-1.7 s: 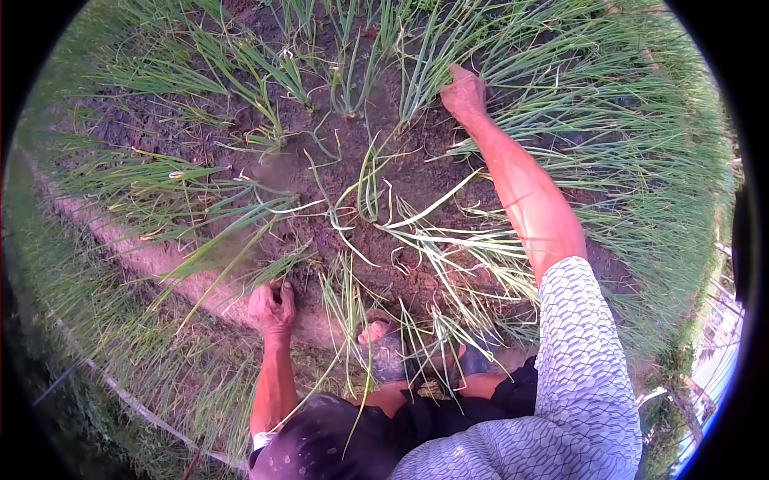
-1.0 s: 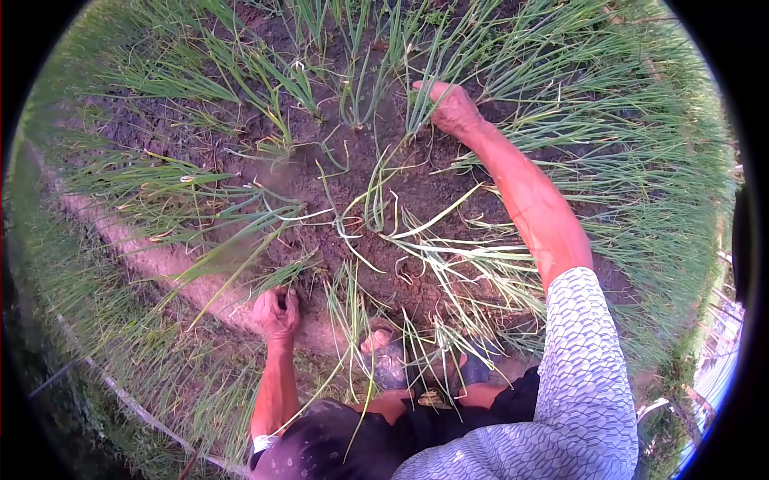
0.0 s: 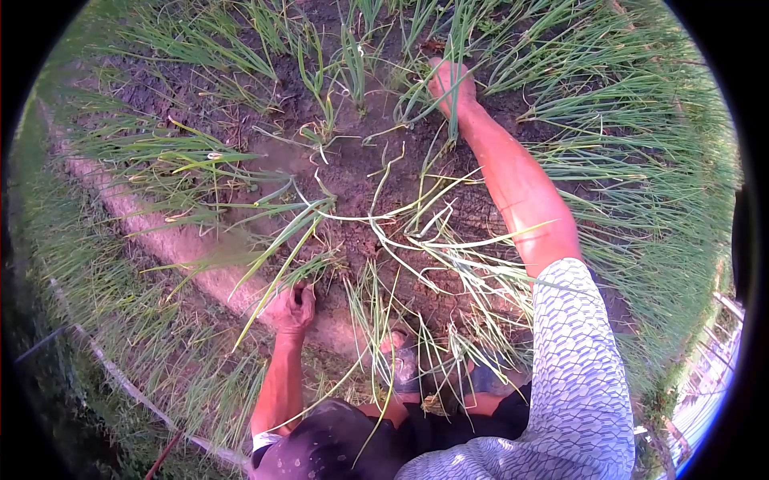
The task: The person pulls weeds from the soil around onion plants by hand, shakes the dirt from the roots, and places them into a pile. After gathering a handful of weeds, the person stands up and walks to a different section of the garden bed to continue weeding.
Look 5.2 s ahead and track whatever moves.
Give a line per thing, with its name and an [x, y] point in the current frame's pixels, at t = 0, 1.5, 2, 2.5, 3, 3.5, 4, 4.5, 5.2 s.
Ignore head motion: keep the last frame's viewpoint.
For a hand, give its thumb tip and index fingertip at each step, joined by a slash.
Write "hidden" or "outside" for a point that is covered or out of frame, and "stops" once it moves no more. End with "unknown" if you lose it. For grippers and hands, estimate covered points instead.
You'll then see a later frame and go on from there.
bunch of green weeds: [428, 74] [506, 98] [509, 93] [514, 97] [537, 75] [543, 68] [545, 72] [529, 70] [521, 60]
left hand: [311, 285]/[302, 288] [310, 286]/[301, 288] [321, 303]/[312, 303] [361, 202]/[362, 192] [374, 185]/[371, 171] [388, 181]/[371, 164] [388, 182]/[372, 165] [388, 181]/[362, 172] [377, 186]/[359, 168]
right hand: [434, 76]/[435, 72] [506, 87]/[510, 87] [512, 89]/[518, 91] [512, 97]/[505, 93] [532, 71]/[532, 65] [542, 82]/[543, 74] [539, 72]/[549, 68] [535, 74]/[539, 73] [529, 66]/[527, 62]

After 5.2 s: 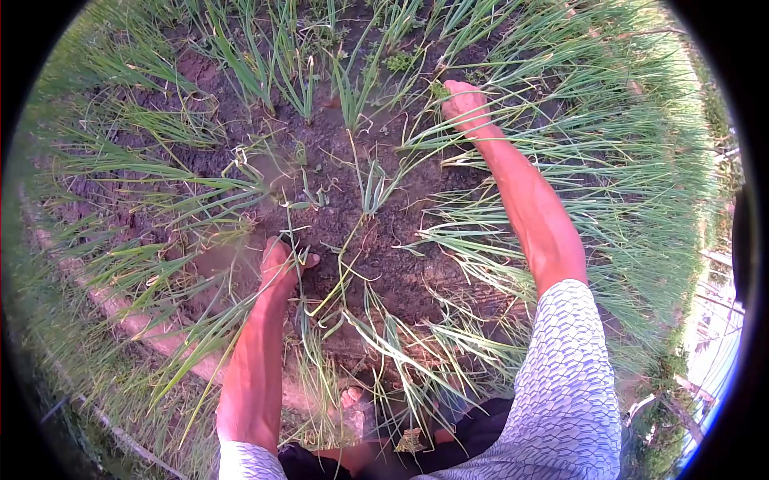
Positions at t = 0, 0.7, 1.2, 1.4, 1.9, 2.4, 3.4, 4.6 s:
bunch of green weeds: [440, 91] [459, 74] [582, 65] [687, 133] [589, 149] [579, 165] [572, 153] [535, 123]
right hand: [449, 96]/[448, 92] [458, 80]/[462, 80] [579, 48]/[561, 41] [707, 120]/[693, 106] [592, 168]/[593, 165] [569, 167]/[570, 166] [556, 157]/[556, 155] [536, 129]/[536, 126]

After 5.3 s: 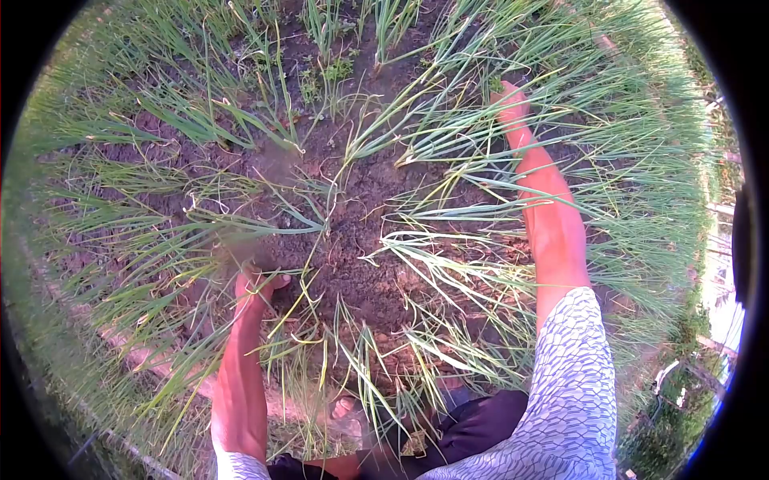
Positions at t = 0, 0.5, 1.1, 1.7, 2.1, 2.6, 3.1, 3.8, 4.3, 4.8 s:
bunch of green weeds: [494, 86] [455, 69] [438, 57] [456, 67] hidden [341, 65] [339, 70] [310, 77] [298, 86] [293, 82]
right hand: [489, 89]/[497, 86] [459, 72]/[454, 63] [421, 64]/[436, 61] [450, 61]/[450, 61] unknown

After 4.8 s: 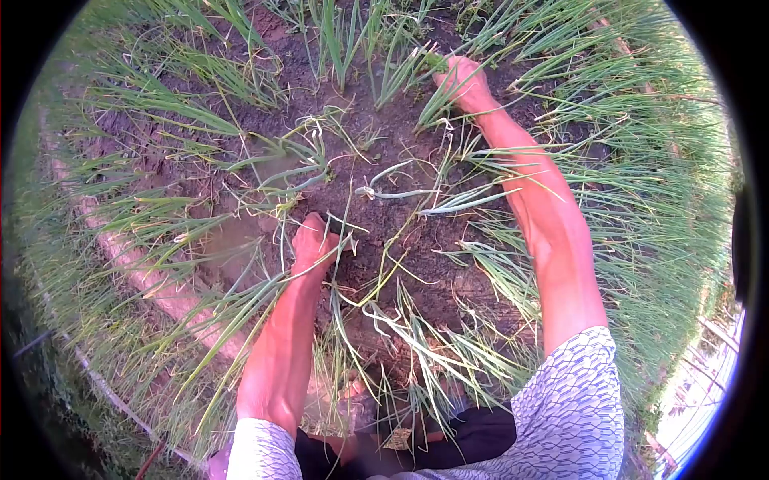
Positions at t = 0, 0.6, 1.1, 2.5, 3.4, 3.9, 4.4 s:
bunch of green weeds: [437, 64] [445, 95] [457, 59] [398, 66] [412, 53] [397, 26] [415, 28]
left hand: [347, 242]/[322, 230] [349, 243]/[322, 232] [346, 243]/[322, 232] [346, 238]/[321, 232] [337, 235]/[322, 231] [329, 233]/[322, 230] [330, 231]/[321, 228]
right hand: [443, 79]/[445, 76] [447, 100]/[457, 101] [449, 72]/[455, 68] [400, 72]/[394, 62] [405, 63]/[409, 55] [400, 34]/[405, 26] [402, 30]/[405, 21]

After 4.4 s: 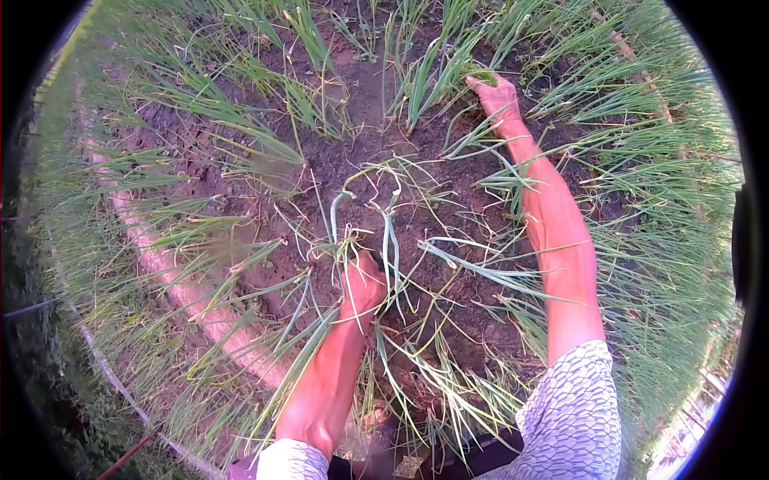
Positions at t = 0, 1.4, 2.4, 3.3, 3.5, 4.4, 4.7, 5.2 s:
bunch of green weeds: [483, 78] [487, 87] [474, 80] [473, 174] [438, 200] [419, 190] [411, 197] [485, 179]
left hand: [378, 271]/[369, 266] [395, 277]/[369, 267] [397, 282]/[370, 269] [381, 271]/[370, 266] [383, 274]/[372, 268] [391, 281]/[372, 268] stops
right hand: [471, 79]/[473, 68] [489, 96]/[492, 82] [478, 83]/[478, 69] [492, 180]/[483, 170] [459, 200]/[457, 195] [415, 204]/[421, 178] [413, 203]/[418, 192] [471, 155]/[469, 146]

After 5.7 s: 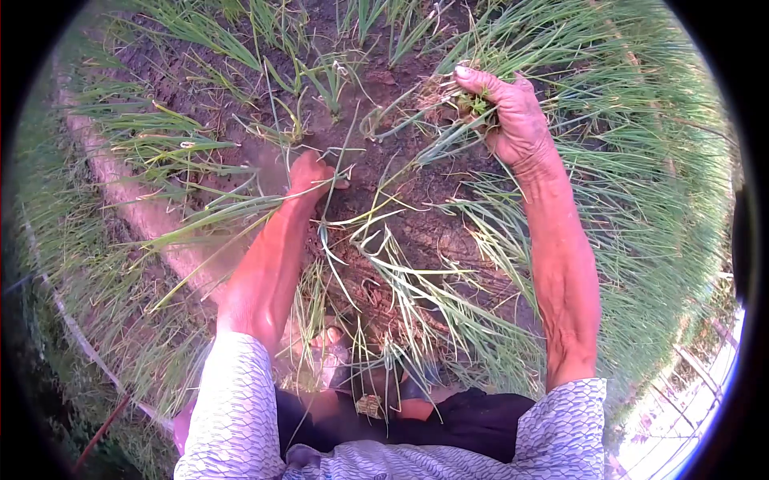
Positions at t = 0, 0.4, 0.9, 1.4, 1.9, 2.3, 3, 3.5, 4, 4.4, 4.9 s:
bunch of green weeds: [469, 103] [530, 182] [325, 322] [274, 343] [280, 340] [281, 337] [283, 343] [288, 348] [290, 339] [270, 333] [214, 345]
left hand: [341, 183]/[322, 172] [339, 183]/[336, 177] [299, 363]/[304, 307] [280, 372]/[283, 351] [274, 374]/[280, 352] [285, 380]/[280, 351] [269, 365]/[277, 350] [267, 371]/[281, 349] [281, 367]/[290, 347] [295, 383]/[280, 322] [230, 346]/[237, 337]
right hand: [465, 72]/[460, 72] [533, 146]/[521, 142] [293, 347]/[301, 298] [273, 378]/[261, 342] [276, 359]/[264, 332] [274, 358]/[263, 332] [275, 362]/[266, 343] [282, 366]/[274, 345] [286, 354]/[277, 336] [265, 348]/[262, 318] [241, 424]/[225, 363]

